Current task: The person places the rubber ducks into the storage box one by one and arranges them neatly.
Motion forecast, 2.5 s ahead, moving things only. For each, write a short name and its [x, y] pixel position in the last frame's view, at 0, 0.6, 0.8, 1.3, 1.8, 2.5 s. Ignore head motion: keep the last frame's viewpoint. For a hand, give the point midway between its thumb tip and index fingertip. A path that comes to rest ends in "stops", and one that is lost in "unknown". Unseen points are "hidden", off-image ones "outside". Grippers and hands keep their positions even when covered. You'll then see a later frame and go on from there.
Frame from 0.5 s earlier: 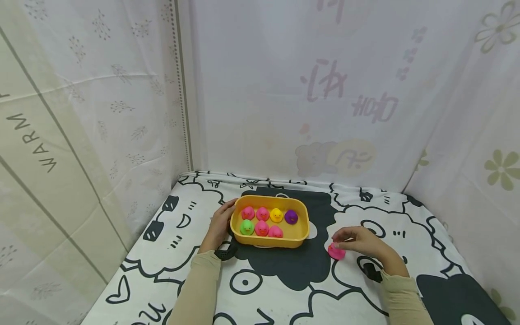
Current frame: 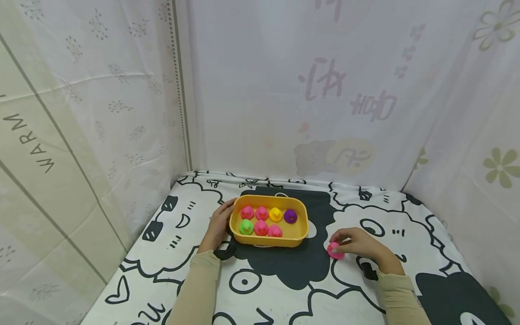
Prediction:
pink rubber duck: [336, 250] [336, 247] [335, 247] [333, 241] [321, 222] [294, 229]
right hand: [327, 248] [329, 244] [329, 242] [328, 237] [315, 220] [287, 226]

